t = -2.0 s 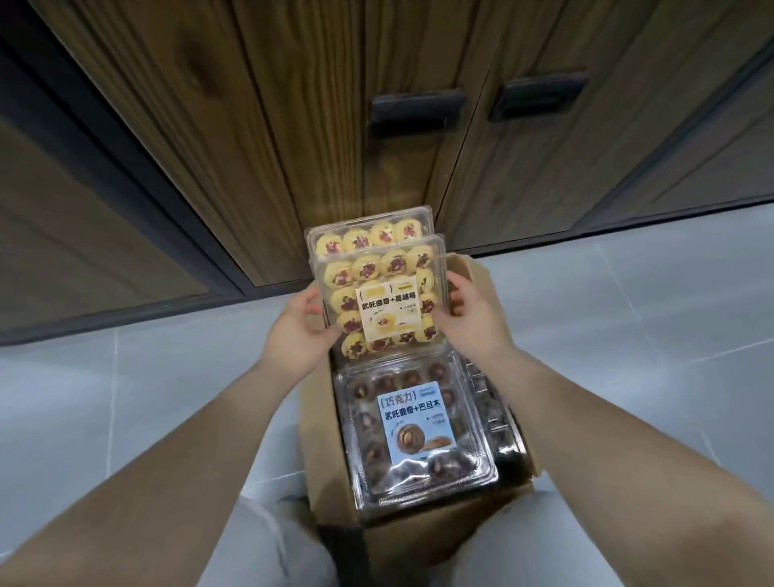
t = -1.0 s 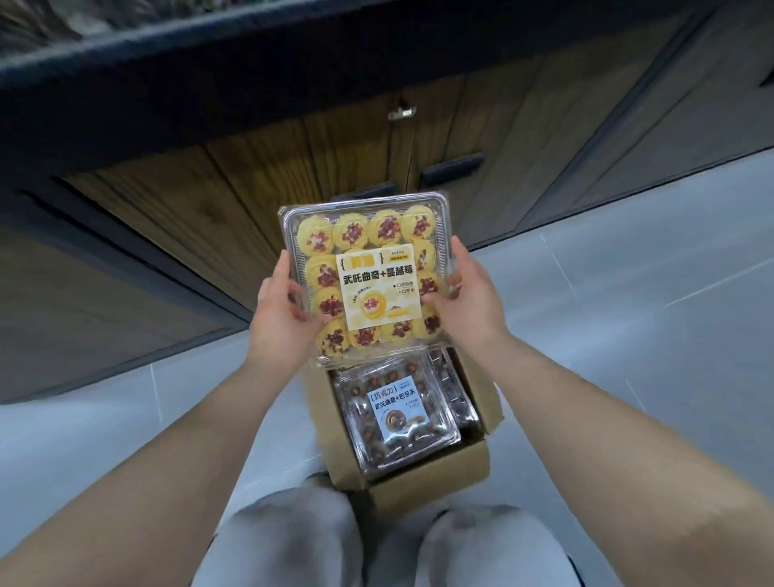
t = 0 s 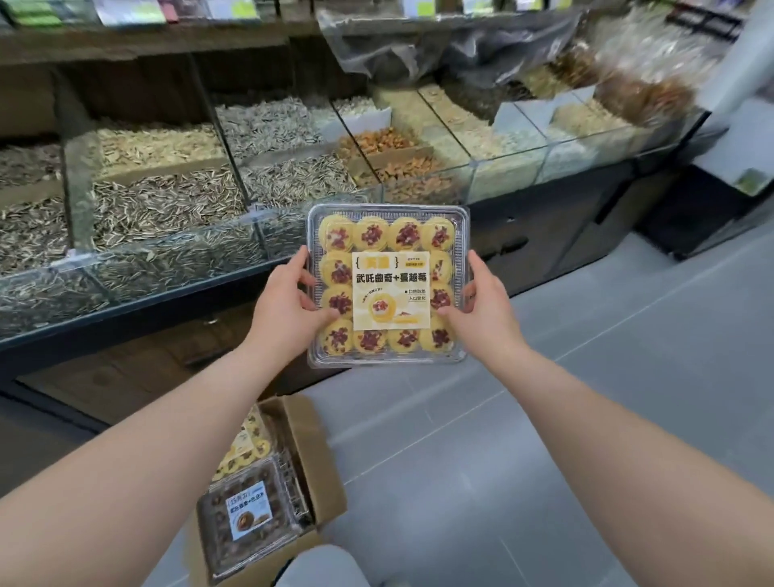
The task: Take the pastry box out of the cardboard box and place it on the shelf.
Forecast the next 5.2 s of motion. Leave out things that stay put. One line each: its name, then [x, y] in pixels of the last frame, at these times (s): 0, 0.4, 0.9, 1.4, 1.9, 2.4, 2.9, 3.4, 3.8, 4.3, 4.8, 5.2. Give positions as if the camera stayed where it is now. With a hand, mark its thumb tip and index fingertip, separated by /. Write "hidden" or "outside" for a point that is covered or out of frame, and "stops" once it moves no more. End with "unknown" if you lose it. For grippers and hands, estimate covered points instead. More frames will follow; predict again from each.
clear box of yellow cranberry cookies: [388, 284] [403, 189] [364, 59] outside outside outside outside outside hidden hidden hidden hidden
left hand: [339, 308]/[303, 240] [365, 201]/[332, 144] [341, 72]/[301, 12] outside outside outside [279, 31]/[270, 29] [277, 194]/[266, 193] [273, 390]/[258, 389] [116, 442]/[108, 439] [40, 438]/[48, 432] [118, 443]/[124, 437]
right hand: [440, 304]/[471, 244] [447, 195]/[474, 147] [404, 68]/[423, 16] outside outside outside [303, 11]/outside [294, 160]/[276, 151] [291, 331]/[266, 322] [156, 373]/[135, 365] [125, 379]/[131, 356] [190, 409]/[199, 394]

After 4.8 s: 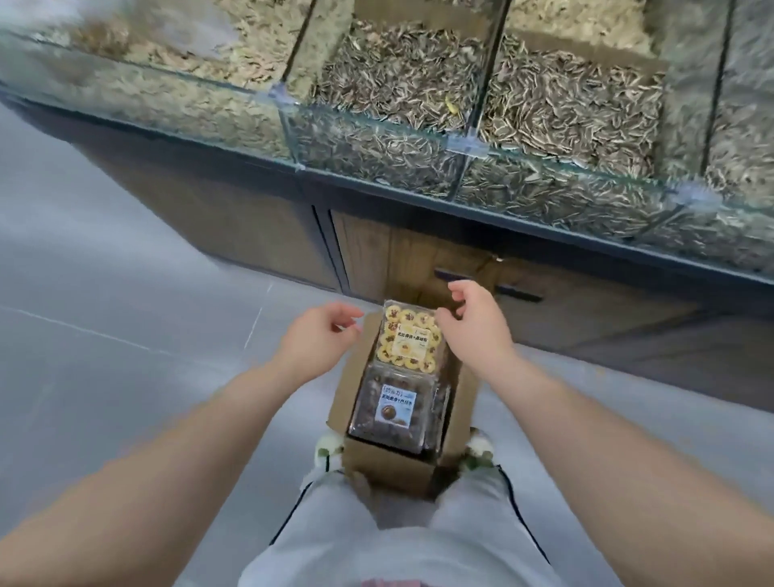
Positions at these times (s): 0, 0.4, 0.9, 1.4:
left hand: [360, 320]/[362, 312] [374, 326]/[377, 321] [386, 348]/[383, 327] [398, 343]/[391, 320]
right hand: [438, 306]/[448, 280] [437, 337]/[446, 325] [423, 362]/[438, 344] [431, 358]/[450, 335]

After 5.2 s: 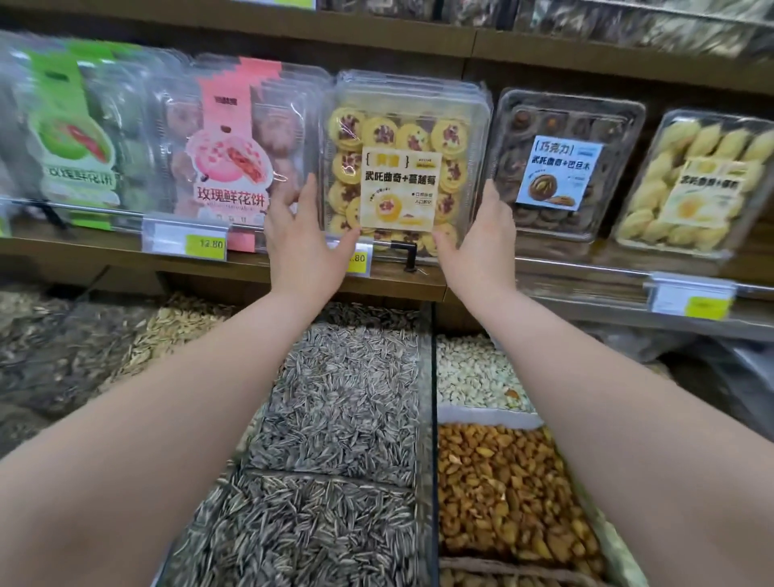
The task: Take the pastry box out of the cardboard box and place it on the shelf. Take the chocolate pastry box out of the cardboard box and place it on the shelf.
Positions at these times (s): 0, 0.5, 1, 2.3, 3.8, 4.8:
left hand: [356, 228]/[312, 179] [321, 474]/[288, 409] outside outside outside unknown
right hand: [440, 227]/[493, 180] [389, 458]/[401, 390] outside outside outside unknown

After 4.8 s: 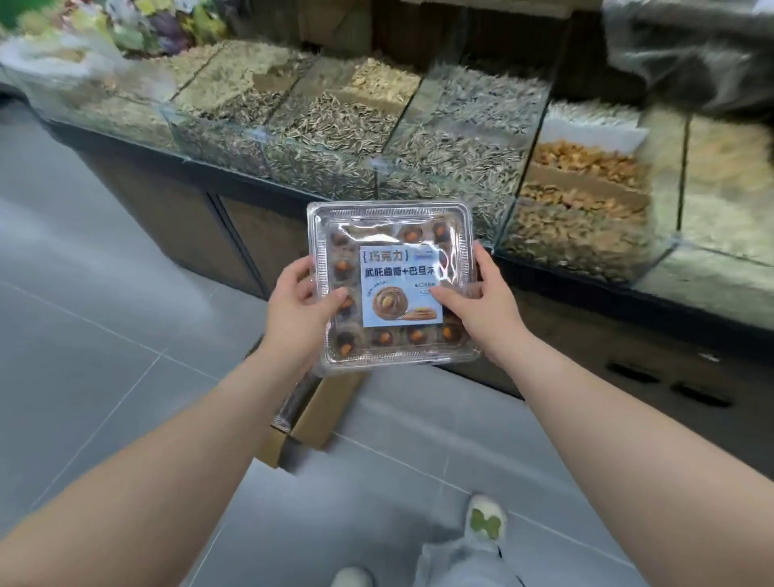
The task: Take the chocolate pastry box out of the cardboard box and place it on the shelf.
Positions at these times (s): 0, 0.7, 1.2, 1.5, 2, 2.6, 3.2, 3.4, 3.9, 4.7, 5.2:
clear box of chocolate almond cookies: [394, 284] [768, 135] outside outside outside outside outside stops
left hand: [344, 292]/[324, 262] [758, 124]/[725, 61] outside outside outside outside [702, 97]/[705, 77] [643, 193]/[647, 174] [416, 399]/[414, 384] [150, 314]/[153, 306] [127, 254]/[133, 253]
right hand: [432, 291]/[469, 241] outside outside outside outside outside [742, 101]/[740, 86] [687, 181]/[679, 166] [461, 348]/[451, 329] [198, 283]/[194, 272] [182, 251]/[186, 243]

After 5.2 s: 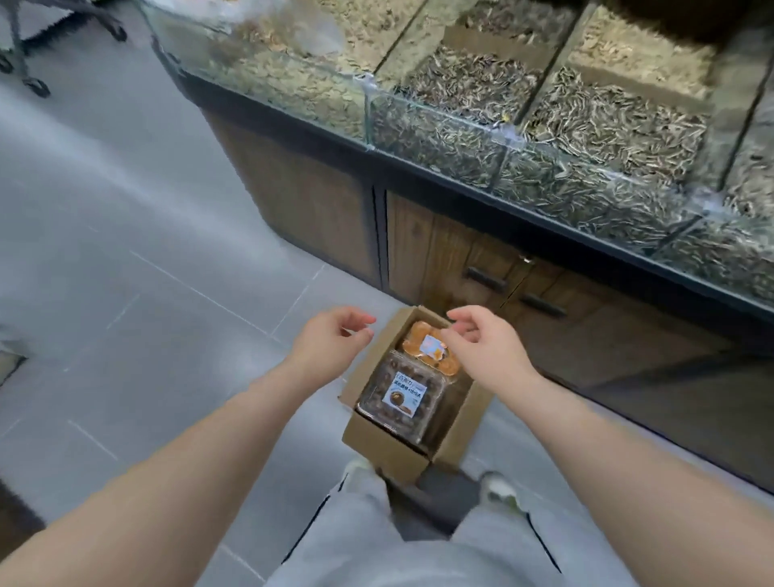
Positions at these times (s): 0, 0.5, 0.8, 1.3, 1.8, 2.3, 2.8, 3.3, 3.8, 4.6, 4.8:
clear box of chocolate almond cookies: [403, 396] [403, 396] [402, 397] [410, 398] [433, 385] [552, 347] outside outside outside outside outside
left hand: [371, 324]/[374, 320] [377, 368]/[380, 364] [381, 383]/[385, 380] [392, 409]/[385, 379] [411, 401]/[408, 354] [502, 365]/[509, 274] outside outside outside outside outside
right hand: [441, 326]/[445, 314] [429, 386]/[433, 379] [416, 410]/[438, 391] [412, 416]/[447, 392] [438, 411]/[477, 378] [562, 399]/[654, 357] outside outside outside outside outside

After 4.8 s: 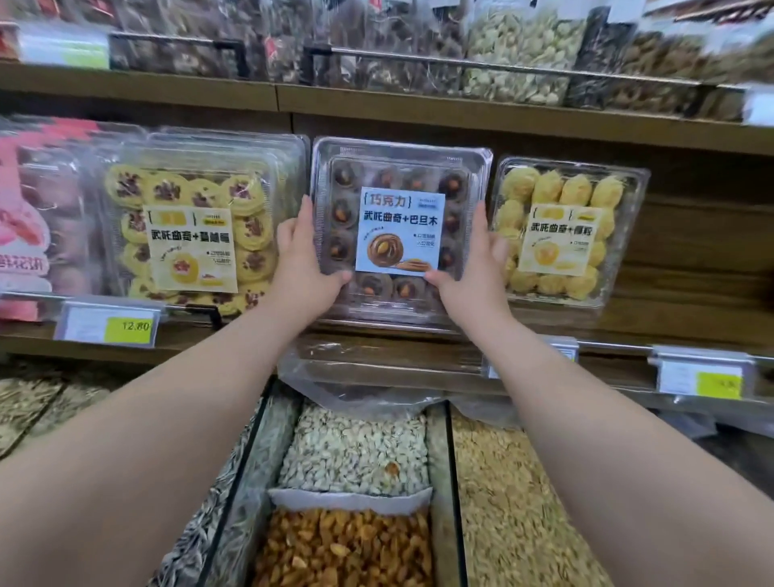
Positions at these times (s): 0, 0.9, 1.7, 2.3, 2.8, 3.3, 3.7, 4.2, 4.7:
clear box of chocolate almond cookies: [399, 230] [410, 283] hidden hidden hidden hidden hidden hidden hidden
left hand: [351, 271]/[302, 197] [237, 545]/[226, 489] unknown
right hand: [431, 270]/[483, 204] [298, 523]/[313, 447] unknown

